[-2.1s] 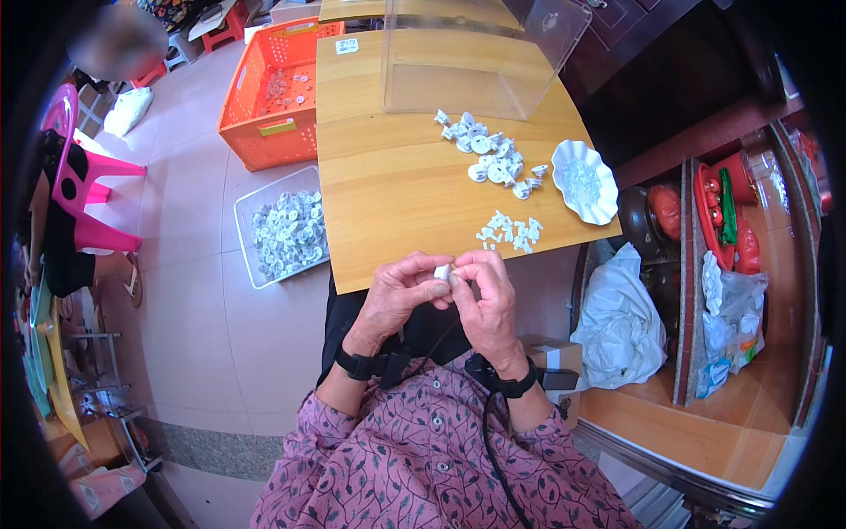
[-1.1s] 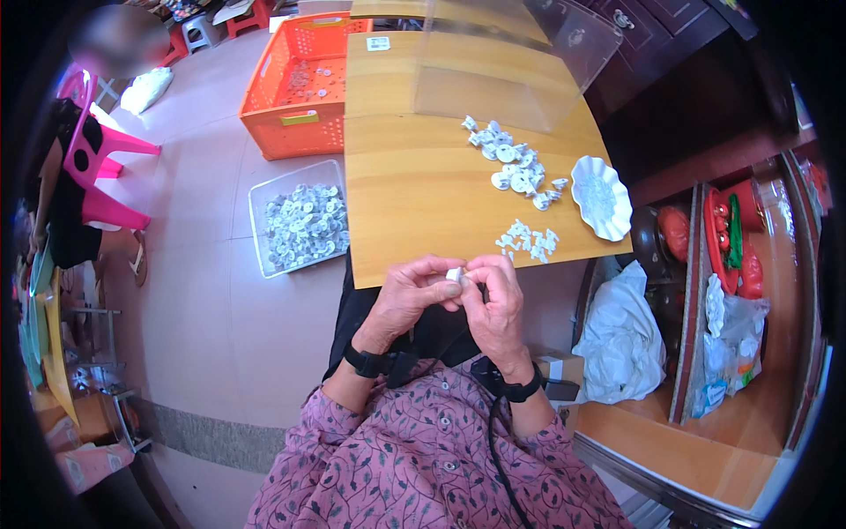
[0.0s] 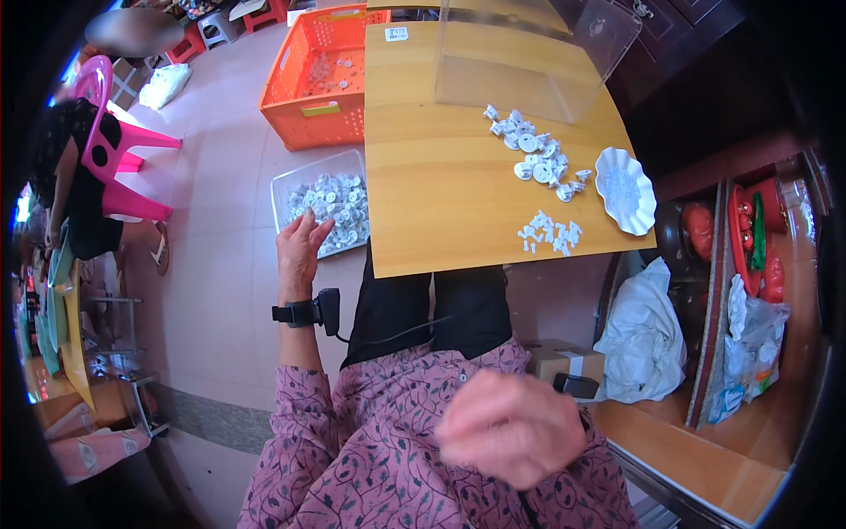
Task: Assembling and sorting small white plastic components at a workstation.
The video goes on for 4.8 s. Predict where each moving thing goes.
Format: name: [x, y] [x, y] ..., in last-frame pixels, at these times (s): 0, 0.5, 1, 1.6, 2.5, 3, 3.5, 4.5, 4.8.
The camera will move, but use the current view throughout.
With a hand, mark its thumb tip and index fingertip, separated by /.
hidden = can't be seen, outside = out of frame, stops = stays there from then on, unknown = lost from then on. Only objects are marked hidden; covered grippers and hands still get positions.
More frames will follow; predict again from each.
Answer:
white round plastic housing: [584, 175] [584, 175] [584, 175] [584, 175] [584, 175] [584, 175] [584, 175] [548, 174] [535, 174]
bunch of white plastic housings: [545, 172] [545, 172] [545, 172] [545, 172] [545, 172] [544, 174] [493, 170] stops
left hand: [311, 211]/[318, 211] [368, 219]/[374, 216] [518, 260]/[517, 250] [520, 268]/[521, 257] [534, 201]/[543, 181] [568, 215]/[585, 196] [521, 201]/[527, 192] [552, 203]/[552, 199] [532, 196]/[534, 189]
right hand: [458, 435]/[458, 428] outside [573, 507]/[569, 507] [529, 298]/[528, 285] [520, 269]/[521, 263] stops

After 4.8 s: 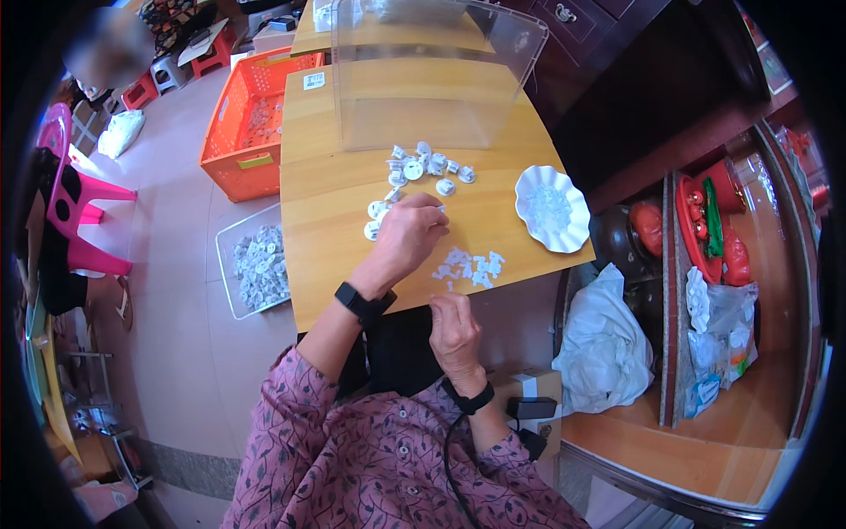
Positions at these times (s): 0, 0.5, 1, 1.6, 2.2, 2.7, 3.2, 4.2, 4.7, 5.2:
white round plastic housing: [440, 209] [401, 272] [393, 299] [397, 302] [395, 306] [395, 307] [394, 309] [394, 314] stops
left hand: [442, 230]/[443, 223] [408, 285]/[407, 258] [399, 303]/[400, 284] [396, 310]/[403, 290] [387, 305]/[400, 283] [389, 313]/[403, 290] [395, 320]/[401, 291] [399, 326]/[404, 301] stops
right hand: [438, 306]/[437, 300] [442, 299]/[445, 297] [442, 300]/[445, 298] [430, 306]/[429, 308] [417, 312]/[418, 313] stops

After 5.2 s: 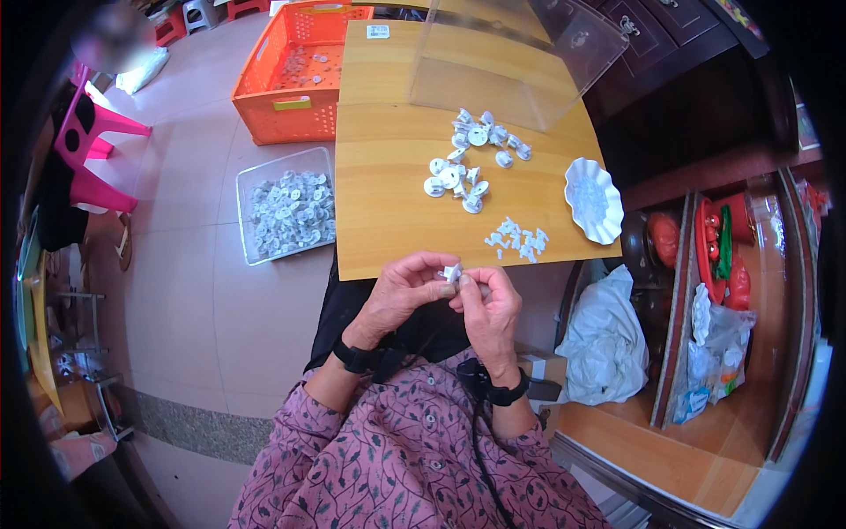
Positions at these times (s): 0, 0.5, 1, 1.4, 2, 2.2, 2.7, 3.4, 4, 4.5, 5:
white round plastic housing: [452, 274] [423, 261] hidden hidden hidden hidden hidden hidden hidden hidden hidden
white round plastic housing: [473, 204] [473, 204] [473, 204] [473, 204] [478, 207] [472, 212] [456, 223] [456, 223] [455, 225] [449, 241] [450, 256]
small white plastic pin: [500, 254] [500, 254] [500, 254] [503, 252] [493, 265] [490, 269] [483, 265] hidden hidden [480, 265] [470, 265]
left hand: [446, 286]/[453, 261] [417, 271]/[422, 246] [278, 200]/[273, 198] [361, 208]/[360, 197] [476, 217]/[480, 201] [464, 221]/[470, 206] [472, 261]/[469, 256] [468, 264]/[464, 269] [450, 233]/[451, 213] [445, 246]/[450, 226] [434, 256]/[450, 240]
right hand: [463, 278]/[464, 278] [455, 276]/[457, 276] [489, 280]/[492, 278] [502, 274]/[503, 255] [501, 275]/[501, 271] [493, 275]/[492, 274] [483, 271]/[484, 269] [481, 272]/[485, 257] [485, 272]/[487, 266] [482, 268]/[482, 261] [473, 272]/[475, 265]

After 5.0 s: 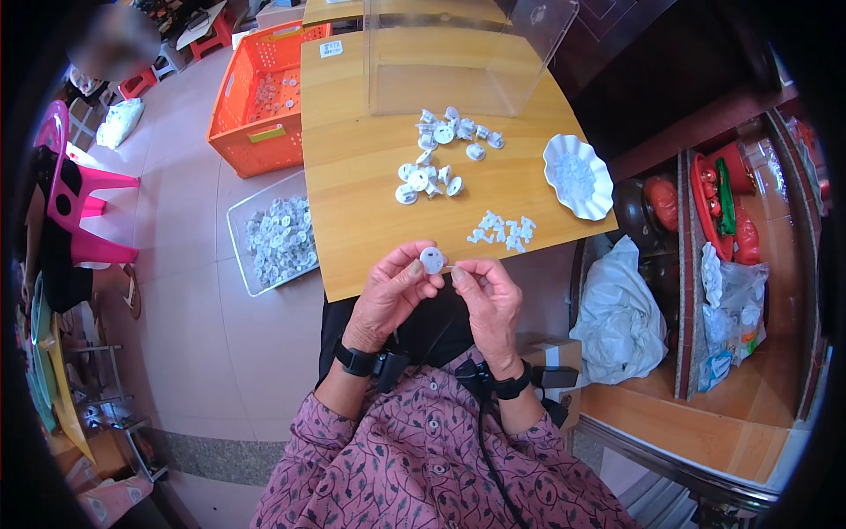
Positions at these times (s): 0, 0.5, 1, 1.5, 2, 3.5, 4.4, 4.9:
left hand: [415, 263]/[430, 245] [421, 275]/[432, 251] [426, 280]/[432, 254] [432, 288]/[433, 259] [431, 284]/[432, 258] [418, 283]/[421, 258] [295, 229]/[291, 221] [411, 200]/[401, 184]
right hand: [456, 273]/[458, 266] [450, 275]/[453, 271] [449, 278]/[453, 273] [447, 280]/[454, 277] [447, 280]/[453, 275] [439, 279]/[441, 277] [476, 257]/[473, 242] [469, 271]/[467, 256]

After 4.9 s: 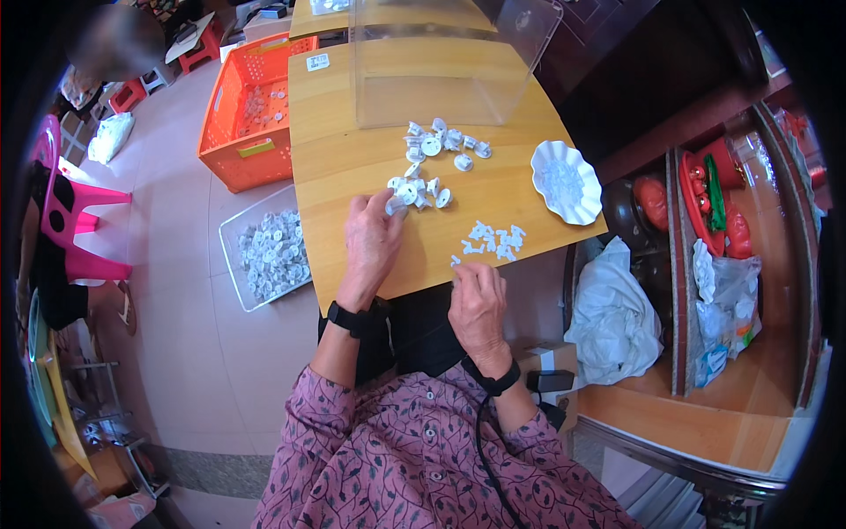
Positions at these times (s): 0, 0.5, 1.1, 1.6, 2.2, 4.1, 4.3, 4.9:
white round plastic housing: [395, 206] [401, 220] [407, 250] [408, 268] [413, 273] [415, 281] stops
left hand: [402, 213]/[392, 197] [406, 226]/[396, 213] [407, 257]/[401, 245] [400, 268]/[404, 250] [402, 279]/[411, 260] [408, 291]/[415, 264] stops
right hand: [461, 281]/[460, 266] [449, 291]/[447, 280] [446, 287]/[449, 284] [443, 284]/[443, 277] [436, 286]/[435, 279] [430, 285]/[434, 283] stops

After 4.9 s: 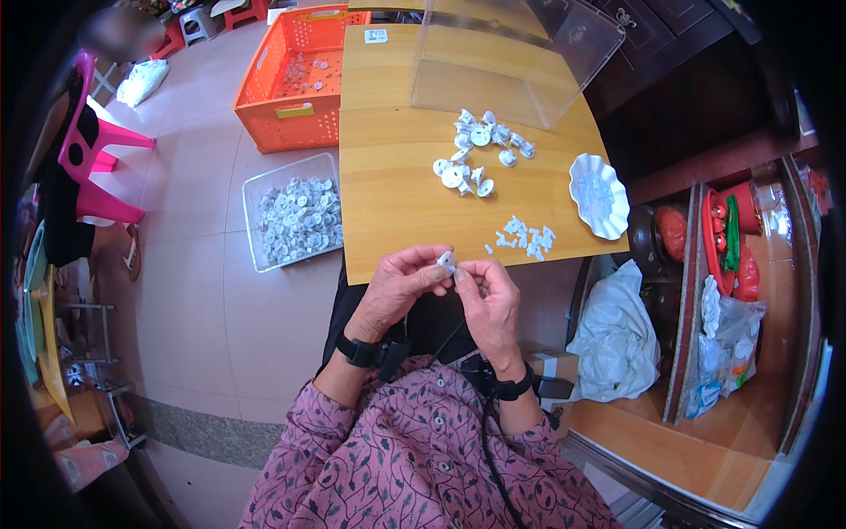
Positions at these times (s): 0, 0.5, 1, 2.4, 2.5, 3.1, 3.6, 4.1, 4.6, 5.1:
white round plastic housing: [452, 177] [452, 177] [452, 177] [452, 177] [451, 177] [450, 205] [453, 241] [458, 257] [460, 266] [456, 265]
small white plastic pin: [489, 249] [489, 249] [489, 249] [489, 249] [489, 249] [486, 257] [479, 260] [471, 264] hidden hidden
left hand: [439, 271]/[448, 252] [441, 271]/[448, 251] [438, 268]/[446, 251] [447, 190]/[441, 172] [451, 187]/[446, 169] [449, 212]/[441, 204] [443, 241]/[450, 225] [445, 258]/[454, 240] [450, 272]/[459, 251] [445, 276]/[453, 249]
right hand: [459, 272]/[462, 270] [456, 271]/[464, 270] [455, 271]/[459, 272] [495, 274]/[498, 250] [495, 274]/[498, 249] [487, 272]/[489, 261] [484, 269]/[490, 269] [473, 269]/[479, 268] [469, 270]/[474, 271] [466, 274]/[475, 273]

